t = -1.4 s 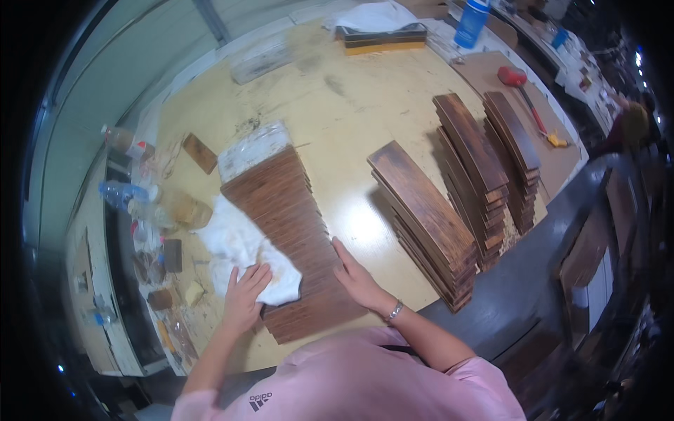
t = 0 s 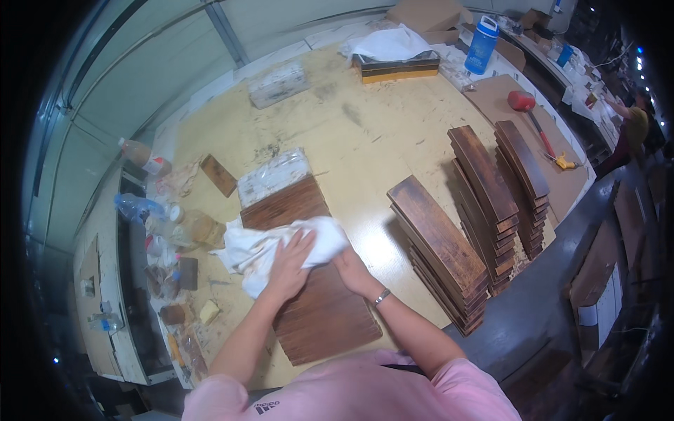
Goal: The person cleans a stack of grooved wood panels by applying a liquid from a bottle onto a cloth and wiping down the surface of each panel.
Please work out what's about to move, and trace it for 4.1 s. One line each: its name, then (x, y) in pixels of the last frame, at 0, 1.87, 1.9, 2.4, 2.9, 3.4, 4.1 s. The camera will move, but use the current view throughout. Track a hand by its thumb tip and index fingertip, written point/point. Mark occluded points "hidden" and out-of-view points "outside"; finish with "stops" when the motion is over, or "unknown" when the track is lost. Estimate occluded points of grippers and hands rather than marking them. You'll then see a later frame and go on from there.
stained white wiping cloth: (276, 248) (220, 286) (221, 284) (223, 310) (235, 342) (248, 308) (248, 307)
white-capped bottle of amber liquid: (198, 227) (198, 227) (198, 227) (198, 227) (198, 227) (192, 228) (211, 220)
left hand: (311, 262)/(314, 239) (253, 321)/(247, 288) (257, 321)/(253, 291) (261, 368)/(262, 357) (219, 347)/(225, 322) (223, 288)/(223, 274) (213, 284)/(221, 275)
right hand: (332, 253)/(333, 233) (262, 310)/(252, 310) (264, 312)/(254, 311) (239, 331)/(231, 329) (224, 261)/(224, 259) (204, 243)/(198, 216) (224, 237)/(211, 236)

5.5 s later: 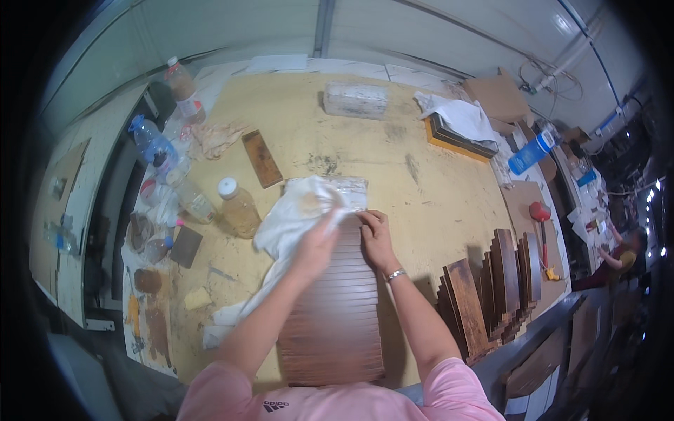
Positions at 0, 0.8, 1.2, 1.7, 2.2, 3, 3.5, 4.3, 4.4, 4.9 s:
stained white wiping cloth: (286, 229) (274, 239) (264, 250) (289, 250) (292, 228) (302, 223) (305, 220) (253, 242) (275, 258) (280, 246)
left hand: (332, 234)/(334, 220) (310, 242)/(314, 221) (303, 251)/(306, 231) (341, 286)/(351, 264) (294, 263)/(317, 251) (324, 254)/(347, 241) (337, 251)/(360, 237) (276, 259)/(277, 260) (311, 298)/(323, 276) (283, 270)/(281, 255)
right hand: (362, 228)/(363, 212) (362, 227)/(362, 210) (364, 225)/(364, 210) (359, 247)/(367, 228) (361, 248)/(370, 227) (350, 265)/(367, 242) (350, 263)/(365, 239) (355, 258)/(372, 235) stops

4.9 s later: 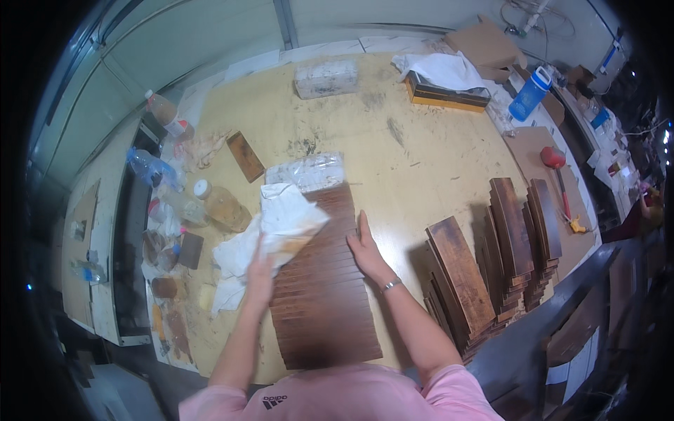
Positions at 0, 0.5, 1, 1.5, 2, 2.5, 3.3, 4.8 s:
stained white wiping cloth: (269, 234) (270, 239) (283, 227) (295, 223) (241, 248) (240, 246) (280, 239) (230, 276)
left hand: (273, 255)/(272, 241) (323, 263)/(322, 239) (336, 256)/(346, 233) (322, 263)/(334, 246) (241, 268)/(240, 250) (271, 265)/(267, 243) (341, 263)/(347, 244) (234, 297)/(232, 285)

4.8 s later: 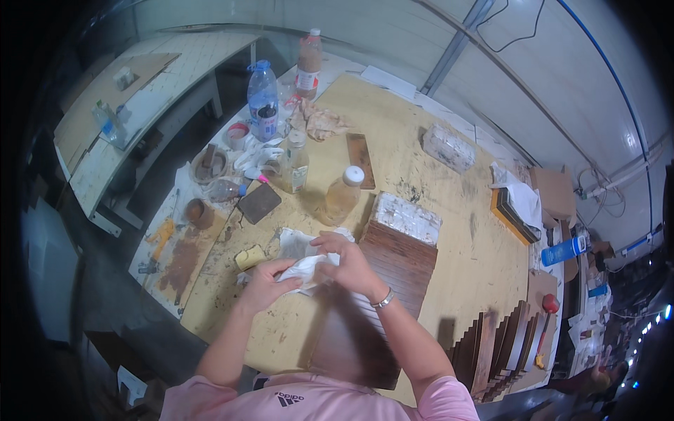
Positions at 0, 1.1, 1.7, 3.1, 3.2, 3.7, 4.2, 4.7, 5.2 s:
stained white wiping cloth: (307, 261) (306, 291) (294, 276) (304, 284) (315, 276) (298, 262) (341, 273) (332, 244) (343, 251)
white-capped bottle of amber liquid: (341, 197) (341, 197) (324, 208) (337, 202) stops
left hand: (299, 282)/(301, 269) (285, 300)/(299, 282) (286, 244)/(291, 232) (312, 280)/(319, 270) (341, 292)/(348, 281) (334, 275)/(332, 261) (379, 300)/(383, 288) (353, 276)/(356, 257) (369, 275)/(364, 264)
right hand: (322, 267)/(317, 248) (353, 237)/(352, 221) (337, 218)/(325, 191) (359, 229)/(379, 200) (400, 252)/(419, 230) (408, 285)/(423, 268) (409, 284)/(424, 267) unknown

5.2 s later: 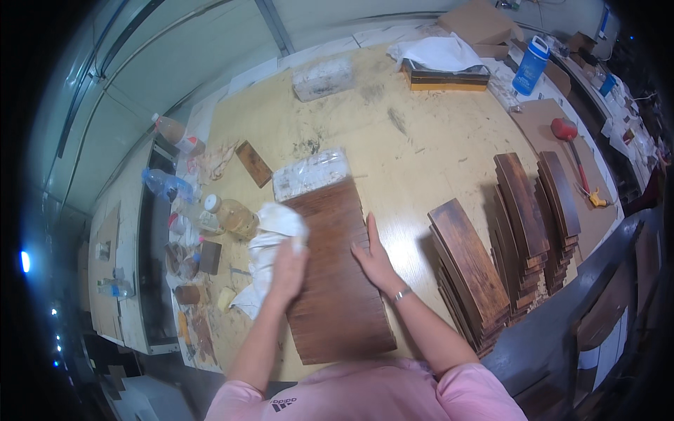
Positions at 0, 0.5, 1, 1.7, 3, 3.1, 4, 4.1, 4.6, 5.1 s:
stained white wiping cloth: (268, 247) (301, 223) (301, 229) (273, 244) (286, 252) (295, 256) (308, 276) (296, 266) (316, 276) (271, 273)
left hand: (304, 251)/(301, 242) (353, 235)/(354, 215) (341, 267)/(340, 242) (298, 268)/(290, 250) (323, 292)/(324, 276) (339, 296)/(340, 280) (350, 312)/(352, 294) (313, 307)/(315, 286) (320, 323)/(322, 301) (264, 309)/(264, 296)
right hand: (355, 244)/(369, 217) (355, 259)/(374, 227) (357, 257)/(374, 227) (358, 254)/(374, 224) (362, 248)/(370, 225) (363, 247)/(371, 224) (363, 253)/(373, 232) (366, 252)/(377, 230) (378, 300)/(381, 277) (374, 322)/(390, 278)

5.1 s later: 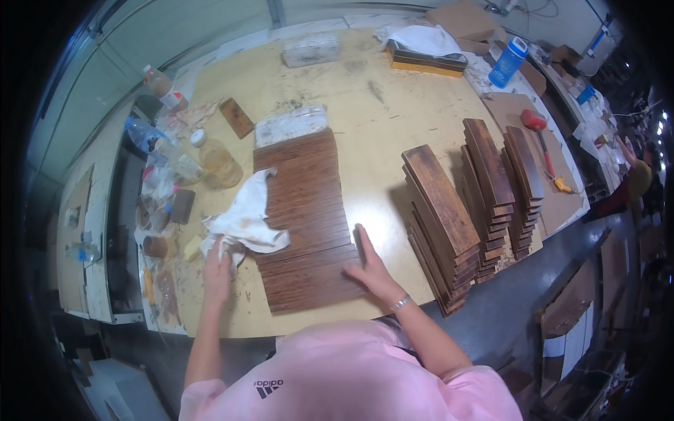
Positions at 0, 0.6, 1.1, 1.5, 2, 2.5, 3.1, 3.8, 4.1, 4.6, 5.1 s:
stained white wiping cloth: (244, 219) (272, 226) (306, 231) (312, 243) (233, 265) (245, 262) (231, 256) (227, 246) (233, 247) (234, 244) (225, 243)
white-capped bottle of amber liquid: (217, 160) (217, 160) (217, 160) (217, 160) (217, 160) (217, 160) (217, 160) (205, 171) (219, 185) (222, 177) (231, 160)
left hand: (234, 255)/(234, 243) (314, 282)/(314, 255) (348, 283)/(355, 254) (333, 299)/(343, 275) (252, 292)/(264, 284) (287, 296)/(281, 280) (208, 267)/(224, 251) (196, 237)/(209, 222) (199, 231)/(212, 218) (200, 234)/(215, 220) (195, 243)/(210, 228)
right hand: (345, 268)/(361, 227) (349, 301)/(356, 239) (349, 301)/(352, 247) (349, 301)/(353, 247) (346, 301)/(361, 242) (348, 298)/(359, 243) (332, 249)/(335, 208) (222, 178)/(210, 159) (237, 187)/(216, 185) (240, 181)/(221, 177) (231, 182)/(236, 147)

